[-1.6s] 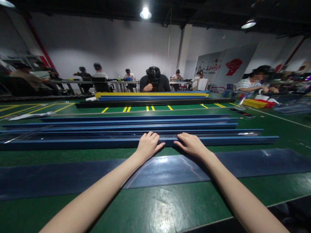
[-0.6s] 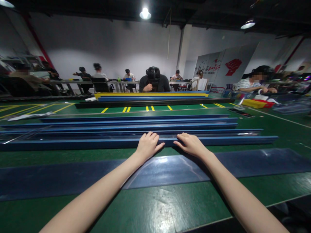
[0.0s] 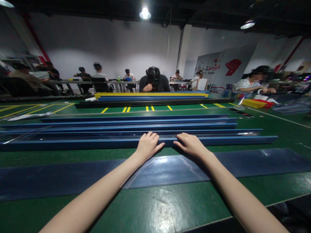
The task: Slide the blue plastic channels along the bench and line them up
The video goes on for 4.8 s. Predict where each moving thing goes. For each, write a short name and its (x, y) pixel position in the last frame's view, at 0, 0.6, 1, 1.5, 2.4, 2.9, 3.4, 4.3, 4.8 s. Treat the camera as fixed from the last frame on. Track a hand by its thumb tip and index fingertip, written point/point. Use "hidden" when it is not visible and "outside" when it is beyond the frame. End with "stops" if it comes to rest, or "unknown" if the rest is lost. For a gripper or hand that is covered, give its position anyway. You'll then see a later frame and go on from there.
long blue plastic channel: (137, 140) (137, 140) (137, 140) (138, 140) (137, 139) (138, 140) (139, 140) (152, 139) (152, 139)
right hand: (175, 142)/(177, 142) (175, 142)/(178, 142) (172, 142)/(173, 140) (171, 140)/(173, 141) (171, 141)/(175, 140) (171, 141)/(175, 141) (173, 140)/(178, 141) (182, 140)/(186, 140) (175, 140)/(179, 140)

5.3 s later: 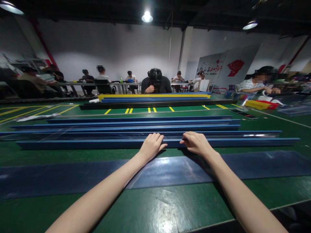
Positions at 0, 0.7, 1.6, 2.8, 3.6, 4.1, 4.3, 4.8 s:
right hand: (181, 140)/(185, 142) (184, 142)/(186, 141) (177, 145)/(176, 142) (176, 145)/(175, 141) (176, 145)/(174, 140) (176, 145)/(174, 139) (176, 145)/(174, 139) (178, 143)/(177, 140)

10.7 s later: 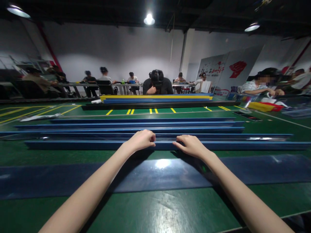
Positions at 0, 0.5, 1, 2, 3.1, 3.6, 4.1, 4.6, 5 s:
long blue plastic channel: (168, 142) (170, 141) (175, 141) (184, 142) stops
left hand: (155, 145)/(153, 143) (153, 146)/(151, 144) (153, 145)/(152, 144) (156, 147)/(156, 145) (155, 147)/(159, 144) stops
right hand: (174, 143)/(177, 145) (165, 145)/(168, 144) (169, 145)/(171, 144) (185, 144)/(188, 145) (175, 146)/(175, 142) stops

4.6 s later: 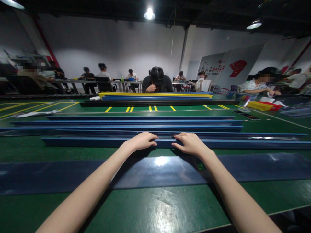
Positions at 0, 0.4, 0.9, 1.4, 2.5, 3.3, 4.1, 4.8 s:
left hand: (157, 144)/(159, 142) (157, 144)/(158, 143) (157, 144)/(160, 139) (157, 144)/(160, 138) (157, 144)/(159, 139) (157, 144)/(157, 139) (157, 144)/(156, 140) (157, 144)/(151, 140)

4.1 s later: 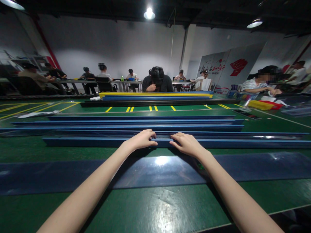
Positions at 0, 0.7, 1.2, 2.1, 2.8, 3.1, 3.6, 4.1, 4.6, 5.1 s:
long blue plastic channel: (185, 139) (185, 139) (185, 139) (185, 139) (185, 139) (185, 139) (198, 139) (199, 139) (200, 139) (211, 139)
right hand: (171, 142)/(171, 140) (171, 143)/(171, 141) (171, 143)/(171, 141) (171, 143)/(171, 141) (171, 142)/(173, 142) (172, 141)/(173, 142) (184, 141)/(185, 143) (171, 142)/(175, 142) (170, 141)/(173, 141) (180, 141)/(182, 142)

